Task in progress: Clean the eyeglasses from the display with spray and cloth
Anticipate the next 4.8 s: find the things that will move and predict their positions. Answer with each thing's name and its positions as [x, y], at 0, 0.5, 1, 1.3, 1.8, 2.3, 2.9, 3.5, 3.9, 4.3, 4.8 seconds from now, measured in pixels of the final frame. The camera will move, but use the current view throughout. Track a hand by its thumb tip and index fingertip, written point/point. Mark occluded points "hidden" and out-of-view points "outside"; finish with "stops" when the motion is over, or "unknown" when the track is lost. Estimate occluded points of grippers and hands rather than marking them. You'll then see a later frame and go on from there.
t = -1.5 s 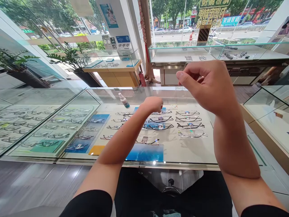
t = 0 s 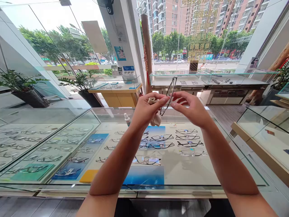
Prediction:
thin dark-framed eyeglasses: [169, 96] [166, 94] [168, 101] [169, 103] [169, 100] [171, 104] [174, 106] [174, 105] [164, 97] [160, 94] [168, 96]
beige cleaning cloth: [155, 114] [156, 111] [158, 113] [159, 114] [159, 112] [159, 113] [162, 108] [162, 115] [157, 112] [156, 111] [160, 113]
small plastic price tag: [179, 100] [181, 98] [204, 82] [199, 82] [194, 79] [189, 84] [187, 87] [184, 94] [167, 77] [162, 74] [177, 83]
left hand: [170, 98]/[165, 102] [165, 95]/[162, 99] [170, 102]/[166, 105] [173, 104]/[168, 107] [170, 101]/[167, 104] [174, 106]/[169, 109] [177, 111]/[173, 113] [176, 108]/[173, 110] [167, 95]/[163, 99] [165, 93]/[160, 97] [171, 99]/[166, 103]
right hand: [169, 104]/[170, 98] [175, 99]/[179, 101] [199, 82]/[200, 84] [195, 84]/[196, 84] [193, 86]/[197, 84] [190, 90]/[189, 91] [187, 93]/[189, 98] [185, 92]/[183, 92] [176, 104]/[177, 108] [169, 110]/[170, 107] [163, 109]/[161, 105]

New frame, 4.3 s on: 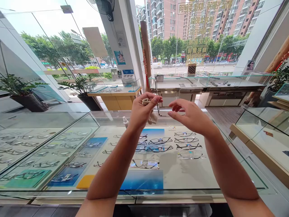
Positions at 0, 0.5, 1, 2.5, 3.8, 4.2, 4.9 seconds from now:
thin dark-framed eyeglasses: [158, 98] [165, 100] [176, 99] [177, 100] [169, 105] [165, 107] [170, 101]
beige cleaning cloth: [152, 115] [156, 117] [156, 114] [152, 126] stops
small white spray bottle: [126, 122] [126, 122] [126, 122] [130, 113] [149, 105] [154, 108] [156, 108]
small plastic price tag: [159, 78] [174, 87] [186, 82] [187, 81] hidden hidden hidden
left hand: [163, 96]/[158, 101] [168, 102]/[164, 106] [159, 112]/[161, 104] [133, 113]/[126, 107] [142, 87]/[153, 106] [161, 98]/[159, 110] [160, 97]/[158, 112]
right hand: [167, 113]/[168, 110] [161, 112]/[159, 109] [172, 105]/[168, 101] [173, 106]/[170, 102] [170, 111]/[163, 111] [168, 111]/[162, 114] [172, 103]/[166, 102]

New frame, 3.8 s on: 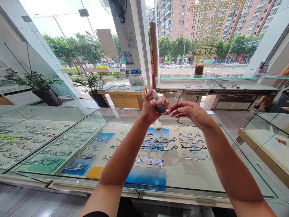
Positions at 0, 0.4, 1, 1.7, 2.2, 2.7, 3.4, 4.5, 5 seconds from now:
beige cleaning cloth: [158, 125] [158, 125] [158, 125] [158, 125] [158, 125] [158, 125] [161, 125] [164, 111] [169, 112]
small white spray bottle: [159, 103] [164, 106] [168, 106] [154, 96] [147, 113] [146, 117] stops
left hand: [152, 86]/[161, 105] [168, 97]/[166, 109] [168, 97]/[164, 111] [157, 96]/[157, 102] [150, 116]/[147, 113] [150, 122]/[145, 115] [159, 130]/[161, 122] [159, 100]/[161, 102] [165, 98]/[165, 100]
right hand: [177, 110]/[171, 110] [176, 110]/[169, 113] [180, 103]/[173, 102] [182, 101]/[177, 99] stops

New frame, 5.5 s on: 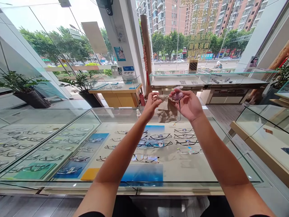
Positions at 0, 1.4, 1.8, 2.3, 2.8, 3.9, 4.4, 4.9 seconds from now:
thin dark-framed eyeglasses: [177, 95] [181, 93] [184, 93] [183, 93] [183, 93] [183, 95] [172, 100] [173, 98]
beige cleaning cloth: [166, 108] [171, 108] [174, 108] [173, 108] [172, 109] [161, 106] [159, 110] [161, 110]
right hand: [181, 92]/[178, 89] [185, 90]/[181, 87] [187, 90]/[183, 86] [186, 90]/[182, 86] [186, 90]/[181, 86] [186, 93]/[183, 89] [173, 97]/[170, 99] [174, 95]/[170, 96]

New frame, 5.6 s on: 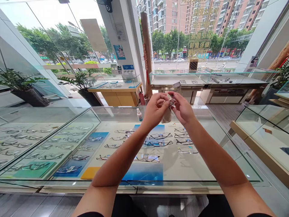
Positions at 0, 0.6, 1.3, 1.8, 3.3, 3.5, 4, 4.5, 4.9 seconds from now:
thin dark-framed eyeglasses: [173, 96] [171, 96] [171, 93] [172, 92] [172, 93] [171, 93] [170, 93] stops
left hand: [172, 101]/[168, 102] [172, 101]/[163, 98] [173, 101]/[166, 101] [173, 103]/[170, 94] [172, 103]/[172, 106] [171, 102]/[172, 107] [176, 108]/[175, 105] [175, 100]/[172, 103] [173, 101]/[172, 108]
right hand: [172, 92]/[170, 93] [169, 94]/[166, 95] [170, 93]/[166, 92] [171, 94]/[167, 92] [171, 94]/[166, 94] [171, 94]/[167, 95] stops

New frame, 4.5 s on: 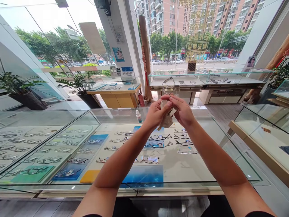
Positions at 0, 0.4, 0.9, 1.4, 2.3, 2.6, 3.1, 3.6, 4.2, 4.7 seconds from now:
thin dark-framed eyeglasses: [169, 93] [168, 93] [169, 93] [168, 93] [170, 92] [170, 92] [170, 94] [167, 93] [164, 98] [162, 97]
beige cleaning cloth: [166, 116] [168, 117] [166, 119] [166, 117] [167, 116] [168, 117] [166, 117] [159, 109] stops
left hand: [173, 102]/[171, 105] [172, 102]/[171, 109] [176, 107]/[176, 107] [176, 105]/[173, 105] [173, 103]/[174, 108] [175, 106]/[173, 105] [170, 99]/[171, 107] [155, 92]/[159, 98] [154, 90]/[158, 99] [158, 93]/[161, 99]
right hand: [169, 97]/[163, 98] [171, 96]/[165, 99] [172, 95]/[167, 96] [170, 96]/[165, 96] [171, 95]/[167, 95] [171, 95]/[166, 95] [171, 95]/[166, 97] [171, 94]/[167, 100] [167, 99]/[163, 104] [166, 100]/[163, 106]

